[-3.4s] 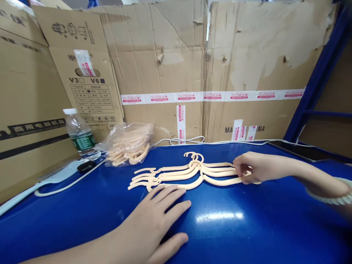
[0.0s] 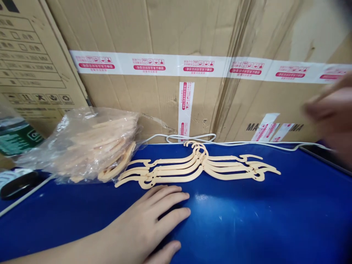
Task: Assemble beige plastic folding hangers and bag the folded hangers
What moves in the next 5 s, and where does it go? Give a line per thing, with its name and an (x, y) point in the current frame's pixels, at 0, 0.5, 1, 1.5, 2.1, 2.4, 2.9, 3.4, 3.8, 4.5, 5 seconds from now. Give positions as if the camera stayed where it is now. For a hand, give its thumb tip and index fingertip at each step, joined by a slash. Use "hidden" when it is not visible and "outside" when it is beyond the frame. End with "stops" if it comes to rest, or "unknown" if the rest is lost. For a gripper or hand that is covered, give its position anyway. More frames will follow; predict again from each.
beige folding hanger: (202, 167) (202, 167) (204, 167) (209, 158) (208, 162) (199, 165) (199, 165) (197, 163) (203, 186) (201, 221) (209, 217)
left hand: (172, 238)/(193, 216) (173, 233)/(193, 214) (169, 232)/(194, 218) (168, 223)/(181, 208) (164, 203)/(157, 163) (167, 197)/(172, 183) (166, 190)/(167, 182) (167, 191)/(168, 183) (171, 190)/(165, 182) (183, 214)/(176, 200) (190, 251)/(201, 212)

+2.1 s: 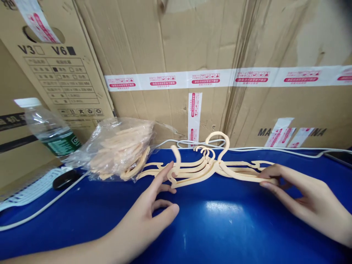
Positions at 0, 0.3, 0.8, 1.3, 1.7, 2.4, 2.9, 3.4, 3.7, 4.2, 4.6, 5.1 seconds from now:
beige folding hanger: (217, 165) (208, 168) (208, 168) (206, 166) (211, 187) (210, 219) (217, 216) (210, 220) (210, 222) (206, 221) stops
left hand: (176, 199)/(169, 165) (179, 193)/(183, 183) (178, 187)/(178, 182) (179, 188)/(179, 183) (182, 188)/(177, 181) (193, 209)/(187, 197) (200, 240)/(209, 209) (196, 243)/(210, 208) (192, 238)/(204, 209) (188, 226)/(198, 224) (176, 200)/(185, 200) (169, 192)/(183, 196)
right hand: (263, 184)/(261, 179) (259, 196)/(252, 189) (277, 190)/(257, 178) (265, 189)/(255, 174) (263, 180)/(252, 172) (260, 251)/(231, 227) outside/(230, 215) outside/(228, 220) outside/(220, 210) outside/(218, 224) (257, 206)/(242, 198) (257, 181)/(248, 173)

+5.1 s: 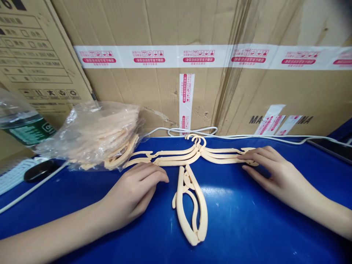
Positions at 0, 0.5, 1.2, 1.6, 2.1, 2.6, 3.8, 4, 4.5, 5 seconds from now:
beige folding hanger: (200, 153) (199, 152) (201, 154) (206, 152) (217, 135) (198, 152) (197, 151) (203, 162) (210, 204) (213, 200)
left hand: (155, 179)/(170, 183) (155, 180)/(169, 184) (156, 182)/(170, 185) (160, 183)/(172, 175) (158, 172)/(160, 148) (164, 170)/(169, 165) (166, 171)/(167, 164) (165, 170)/(164, 163) (170, 174)/(170, 178) (183, 219)/(192, 192)
right hand: (245, 166)/(236, 158) (244, 166)/(235, 159) (241, 169)/(235, 164) (242, 166)/(245, 168) (251, 161)/(245, 155) (254, 170)/(240, 161) (250, 169)/(242, 153) (252, 169)/(253, 152) (241, 194)/(241, 193) (252, 232)/(218, 187)

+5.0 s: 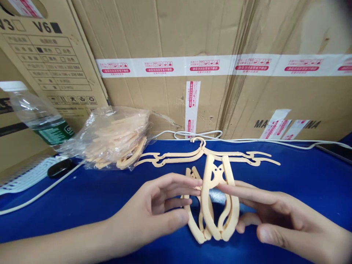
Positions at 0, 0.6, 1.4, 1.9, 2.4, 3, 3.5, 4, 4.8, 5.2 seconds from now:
beige folding hanger: (195, 207) (195, 207) (199, 204) (194, 203) (193, 201) (188, 197) stops
beige folding hanger: (219, 198) (221, 200) (234, 205) (222, 202) (220, 200) (218, 198) stops
beige folding hanger: (203, 150) (203, 150) (203, 150) (203, 150) (203, 150) (203, 150) (203, 150) (203, 150) (207, 153) (214, 143)
left hand: (193, 213)/(200, 190) (196, 248)/(209, 191) (194, 244)/(210, 230) (193, 226)/(202, 223) (187, 225)/(200, 220) (180, 221)/(198, 215) (175, 215)/(199, 217) (170, 212)/(196, 215) (172, 190)/(187, 187) (167, 174)/(175, 172)
right hand: (257, 230)/(224, 187) (265, 262)/(223, 197) (243, 238)/(223, 178) (244, 236)/(217, 199) (236, 231)/(219, 212) unknown

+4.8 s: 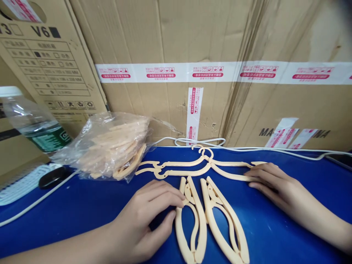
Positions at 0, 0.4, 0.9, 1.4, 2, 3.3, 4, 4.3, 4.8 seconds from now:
beige folding hanger: (210, 164) (218, 155) (225, 151) (207, 167) (207, 165) (225, 234) outside outside outside
left hand: (172, 211)/(189, 209) (167, 190)/(176, 189) (163, 180)/(162, 157) (173, 181)/(177, 175) (174, 184)/(175, 180) outside/(202, 240) unknown
right hand: (251, 185)/(245, 178) (257, 176)/(258, 175) (262, 180)/(258, 174) (265, 193)/(251, 180) (271, 188)/(260, 172) outside/(239, 220) unknown

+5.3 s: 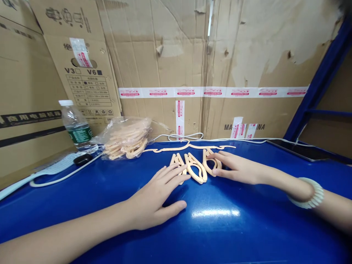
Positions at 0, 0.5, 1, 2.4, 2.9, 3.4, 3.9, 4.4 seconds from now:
beige folding hanger: (212, 163) (207, 169) (204, 170) stops
beige folding hanger: (189, 144) (189, 144) (189, 144) (198, 142) (194, 137) (190, 154) (188, 156) (194, 174)
left hand: (183, 202)/(193, 178) (185, 212)/(196, 185) (185, 214)/(195, 184) (166, 168)/(167, 158) (159, 155)/(159, 149) (169, 167)/(167, 161) (165, 163)/(161, 162) (169, 165)/(165, 162)
right hand: (212, 172)/(204, 160) (210, 186)/(200, 162) (212, 157)/(210, 154) (226, 151)/(227, 152) (229, 154)/(235, 154) (226, 155)/(224, 157) (229, 152)/(216, 147) (219, 154)/(215, 148)

